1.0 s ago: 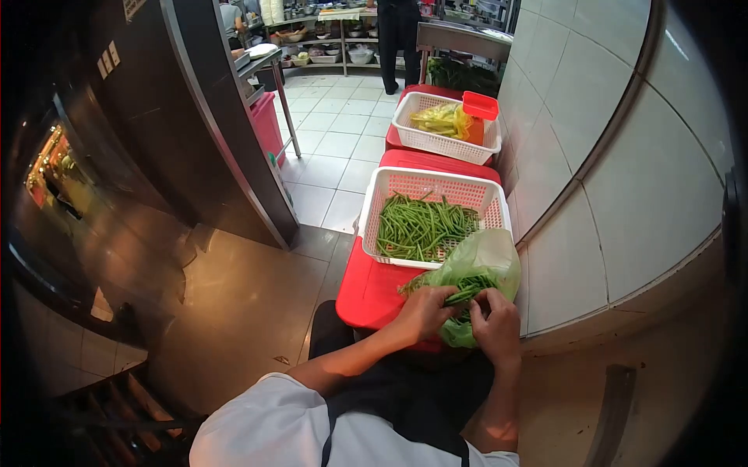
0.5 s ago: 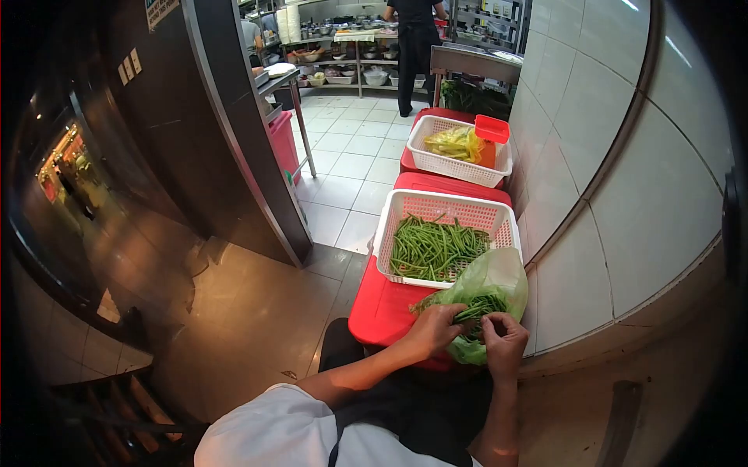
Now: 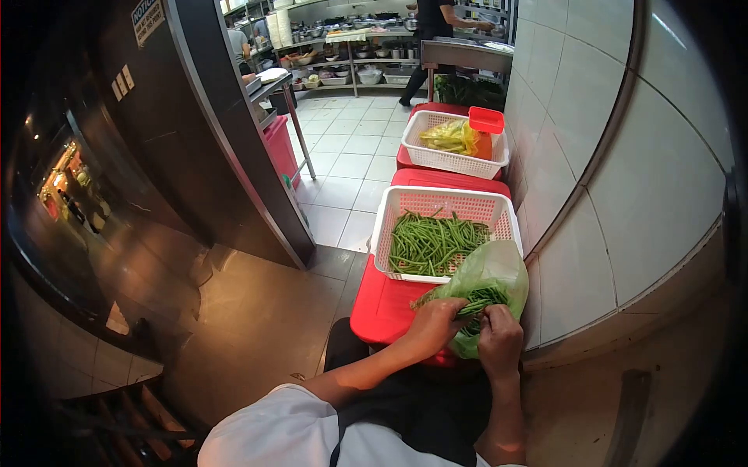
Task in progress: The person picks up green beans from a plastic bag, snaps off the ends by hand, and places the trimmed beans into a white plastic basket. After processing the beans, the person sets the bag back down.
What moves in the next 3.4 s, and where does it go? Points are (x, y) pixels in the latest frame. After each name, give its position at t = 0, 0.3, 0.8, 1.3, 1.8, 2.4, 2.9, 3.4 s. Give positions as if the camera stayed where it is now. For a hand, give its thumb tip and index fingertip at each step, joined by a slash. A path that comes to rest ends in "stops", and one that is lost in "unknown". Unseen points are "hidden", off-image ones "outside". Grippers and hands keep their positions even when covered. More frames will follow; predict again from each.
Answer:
bunch of green beans: (466, 307) (459, 310) (447, 297) (450, 300) (452, 301) (451, 299) (454, 299) (458, 305)
right hand: (487, 317)/(485, 311) (481, 316)/(477, 315) (494, 299)/(493, 294) (477, 310)/(478, 305) (483, 305)/(485, 304) (503, 299)/(496, 301) (470, 304)/(475, 299) (484, 303)/(482, 304)

